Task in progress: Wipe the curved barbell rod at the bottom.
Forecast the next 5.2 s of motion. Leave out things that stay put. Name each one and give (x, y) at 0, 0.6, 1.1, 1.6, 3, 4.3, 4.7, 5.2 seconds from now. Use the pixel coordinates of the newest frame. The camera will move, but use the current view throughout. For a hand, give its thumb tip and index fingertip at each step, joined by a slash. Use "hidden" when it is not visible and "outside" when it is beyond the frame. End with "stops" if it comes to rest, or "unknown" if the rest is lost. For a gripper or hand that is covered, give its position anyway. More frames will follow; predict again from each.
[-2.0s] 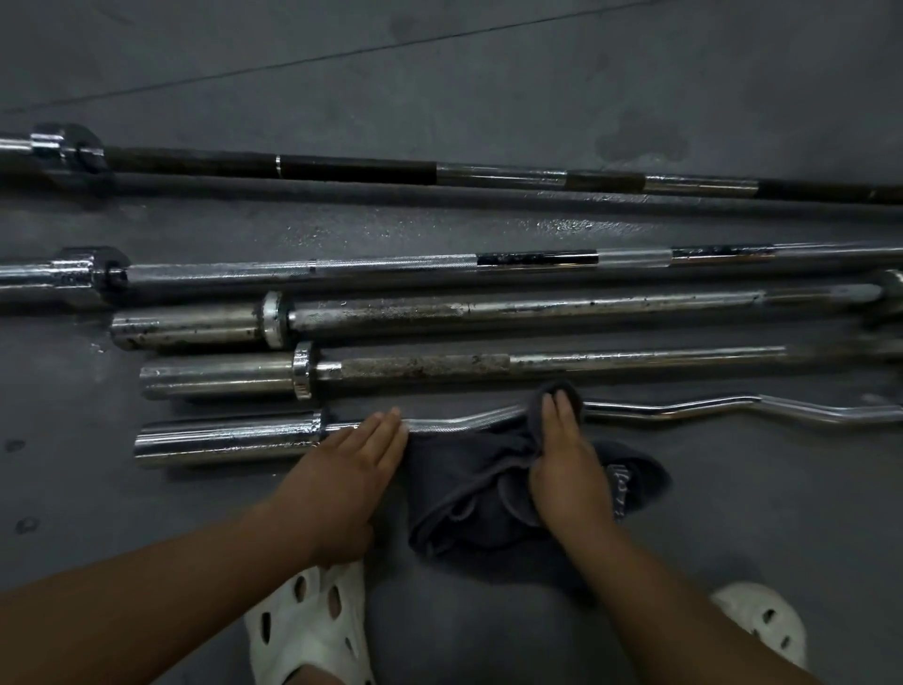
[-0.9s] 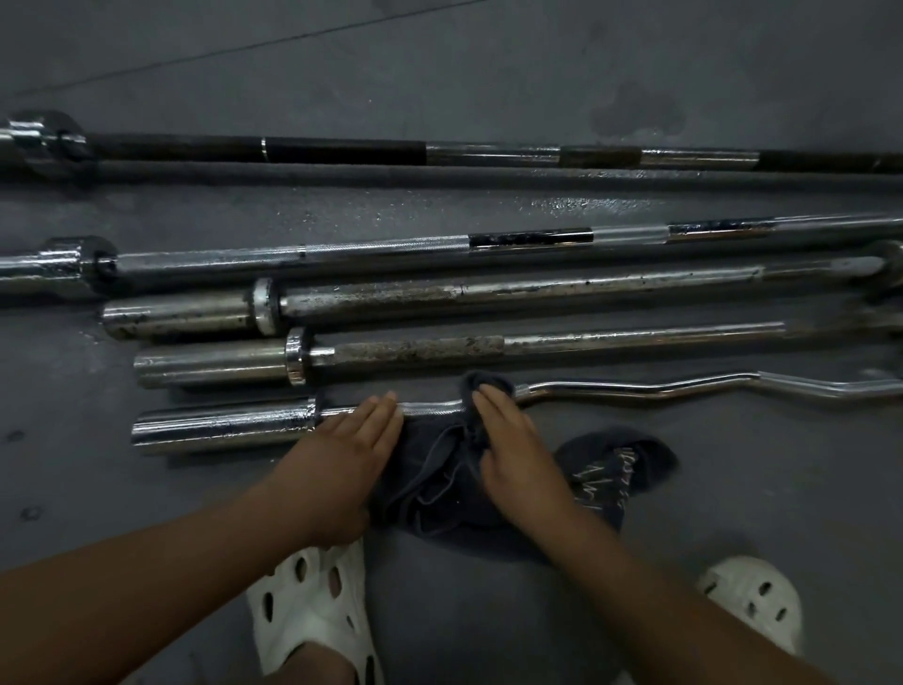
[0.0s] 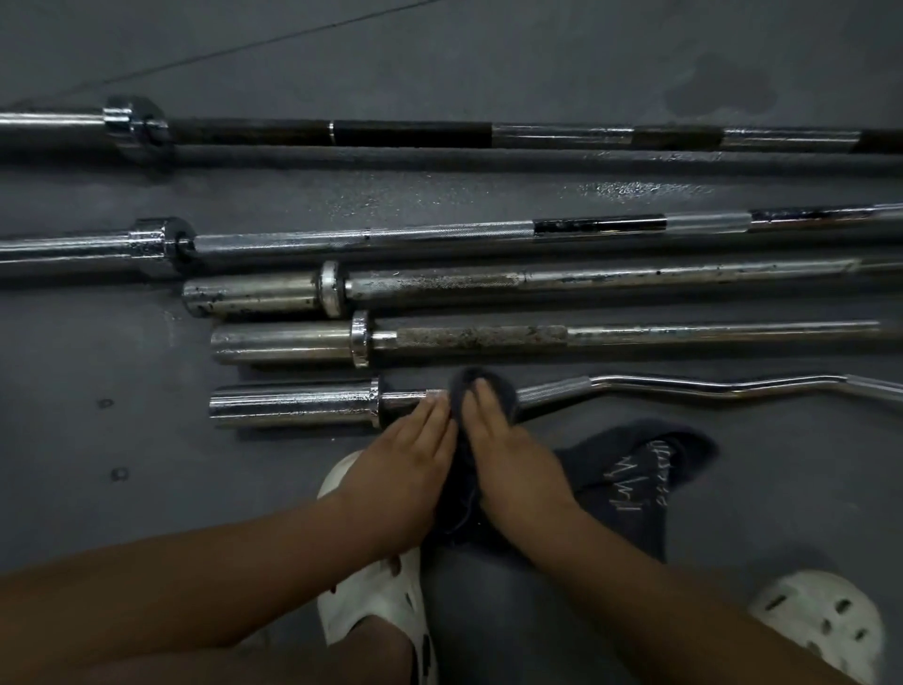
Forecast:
dark gray cloth with lettering: (550, 480) (558, 476) (541, 469) (550, 480) (498, 482) (495, 469) (507, 469) (520, 463)
left hand: (434, 491)/(453, 407) (439, 483)/(453, 454) (451, 462)/(469, 440) (430, 508)/(465, 477) (374, 483)/(395, 466) (334, 414)/(343, 388) (349, 423)/(344, 390) (349, 427)/(343, 387)
right hand: (486, 459)/(471, 387) (493, 471)/(475, 390) (517, 445)/(518, 374) (482, 446)/(463, 395) (436, 429)/(415, 373) (390, 445)/(380, 388) (365, 459)/(397, 390) (394, 433)/(400, 386)

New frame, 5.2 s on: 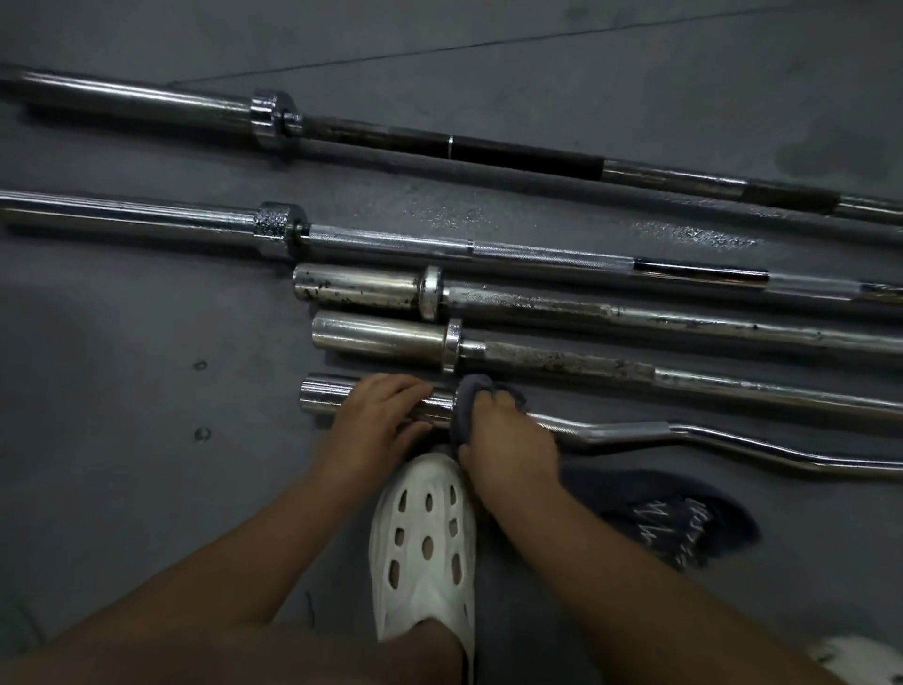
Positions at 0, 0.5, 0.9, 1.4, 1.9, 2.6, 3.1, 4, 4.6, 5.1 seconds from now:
dark gray cloth with lettering: (593, 494) (618, 500) (619, 511) (633, 502) (648, 508) (641, 506) (652, 500) (652, 510) (677, 531) outside
left hand: (424, 427)/(425, 388) (423, 425)/(424, 385) (464, 469)/(483, 399) (483, 495)/(495, 421) (504, 518)/(503, 426) (505, 525)/(506, 428) (499, 518)/(506, 426) (496, 517)/(506, 423) (549, 510)/(579, 403) outside
right hand: (467, 441)/(477, 397) (564, 470)/(537, 411) (585, 468)/(575, 409) (570, 501)/(582, 414) (639, 489)/(683, 413) (581, 507)/(577, 420) (612, 495)/(643, 412) (559, 488)/(575, 409) (650, 527)/(636, 452) outside

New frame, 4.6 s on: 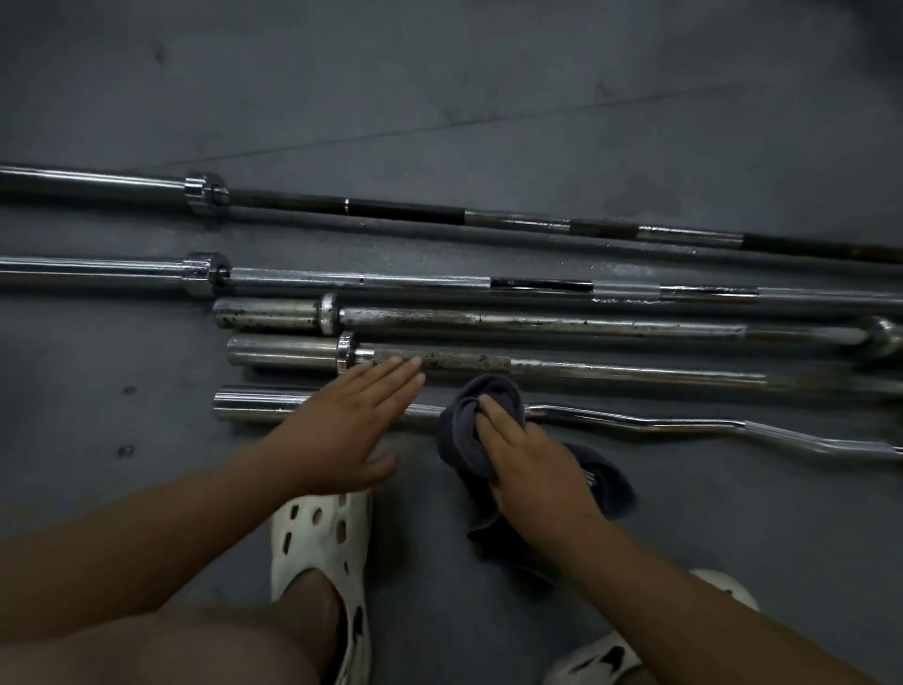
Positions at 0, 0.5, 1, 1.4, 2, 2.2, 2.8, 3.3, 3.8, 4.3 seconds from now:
dark gray cloth with lettering: (515, 473) (750, 618) (727, 542) (719, 537) (729, 541) (836, 583) (755, 530) (755, 537) (784, 621) (779, 622)
chrome curved barbell rod: (642, 425) (642, 425) (642, 425) (642, 425) (642, 425) (642, 425) (642, 425) (644, 433) (662, 485) (650, 516)
left hand: (399, 455)/(422, 373) (554, 470)/(658, 294) (674, 509)/(667, 416) (664, 465)/(648, 394) (703, 548)/(687, 527) (747, 651)/(717, 630) (569, 417)/(568, 401) (551, 428)/(559, 412) (564, 479)/(573, 457) (569, 541)/(558, 523)
right hand: (496, 474)/(480, 415) (795, 562)/(805, 440) (798, 510)/(791, 429) (811, 513)/(764, 448) (837, 556)/(823, 541) (801, 521)/(801, 518) (732, 438)/(711, 409) (729, 441)/(717, 418) (775, 517)/(761, 495) (757, 552)/(743, 528)

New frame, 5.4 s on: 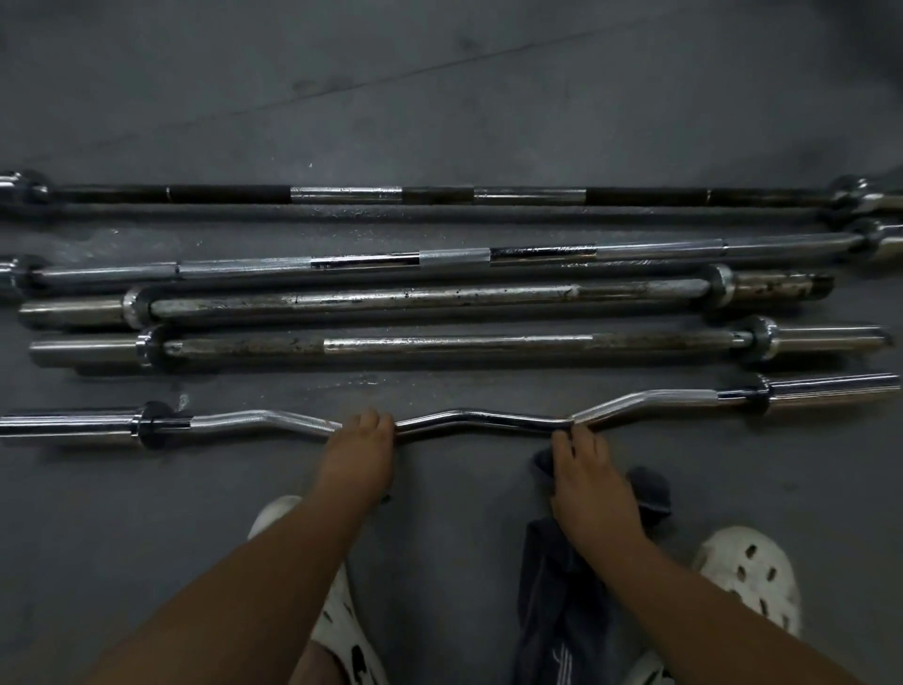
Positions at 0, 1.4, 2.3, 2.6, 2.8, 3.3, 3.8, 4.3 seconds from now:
dark gray cloth with lettering: (567, 572) (692, 525) (659, 515) (652, 528) (646, 537) (657, 521) (640, 525) (642, 522)
left hand: (380, 459)/(384, 429) (665, 454)/(656, 390) (646, 489)/(625, 404) (636, 493)/(629, 401) (644, 484)/(629, 400) (643, 492)/(625, 403) (648, 486)/(627, 402) (637, 491)/(625, 401)
right hand: (568, 502)/(563, 454) (740, 468)/(763, 442) (731, 435)/(747, 380) (738, 425)/(751, 374) (663, 439)/(662, 377) (774, 426)/(763, 404) (675, 441)/(678, 387) (714, 425)/(716, 384)

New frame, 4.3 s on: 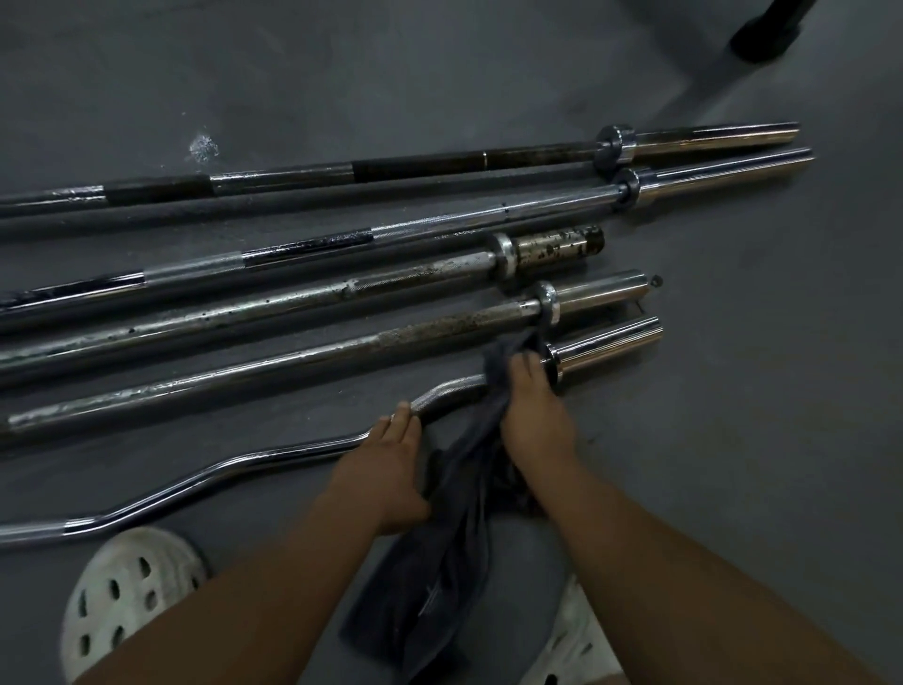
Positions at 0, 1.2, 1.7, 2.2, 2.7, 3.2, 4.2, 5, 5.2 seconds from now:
dark gray cloth with lettering: (451, 523) (436, 511) (437, 501) (425, 528) (420, 532) (416, 526) (408, 519) (420, 519) (429, 509)
left hand: (435, 498)/(418, 402) (405, 501)/(406, 435) (399, 496)/(403, 446) (389, 498)/(390, 464) (386, 510)/(384, 477) (389, 501)/(387, 474) (376, 503)/(378, 484) (375, 501)/(378, 476) (374, 496)/(374, 467)
right hand: (508, 404)/(506, 361) (441, 439)/(439, 380) (466, 410)/(458, 370) (419, 466)/(388, 412) (411, 477)/(390, 408) (424, 437)/(434, 418) (430, 428)/(413, 397) (411, 438)/(396, 406) (423, 426)/(419, 382)

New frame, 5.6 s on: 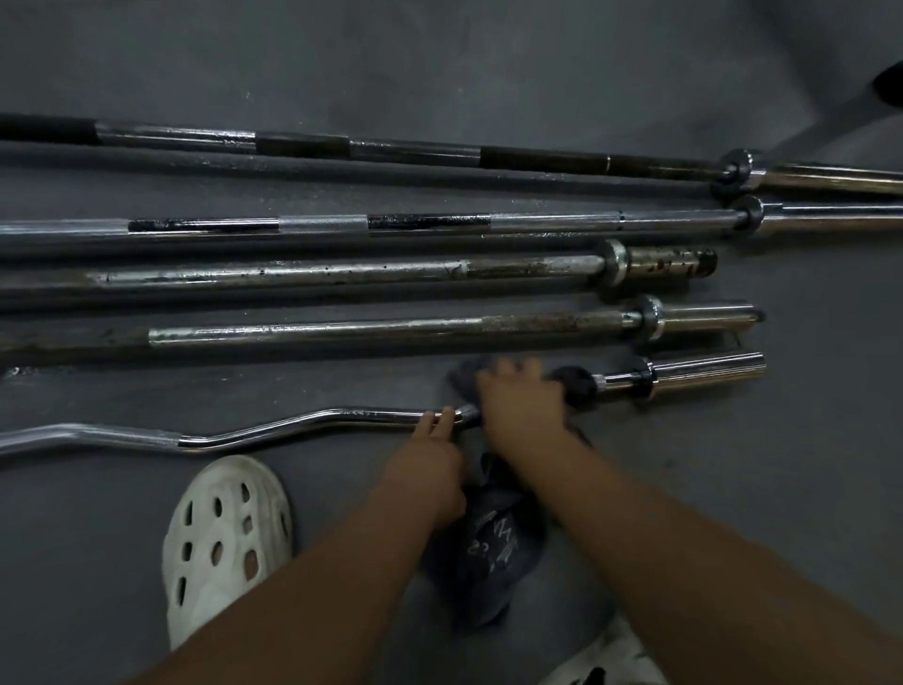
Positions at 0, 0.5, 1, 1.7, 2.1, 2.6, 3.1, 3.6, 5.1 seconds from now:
dark gray cloth with lettering: (494, 501) (494, 507) (481, 540) (477, 557) (466, 535) (454, 489) (452, 480) (486, 495) (434, 489)
left hand: (459, 485)/(458, 454) (456, 482)/(458, 445) (409, 502)/(423, 450) (350, 563)/(358, 499) (345, 494)/(344, 446) (350, 495)/(357, 462) (336, 491)/(340, 472) (336, 489)/(339, 466) (327, 483)/(337, 449)
right hand: (493, 395)/(489, 377) (483, 448)/(462, 398) (465, 465)/(453, 418) (510, 475)/(513, 413) (429, 446)/(446, 389) (372, 463)/(369, 402) (389, 451)/(387, 395) (424, 452)/(428, 405) (450, 425)/(458, 391)

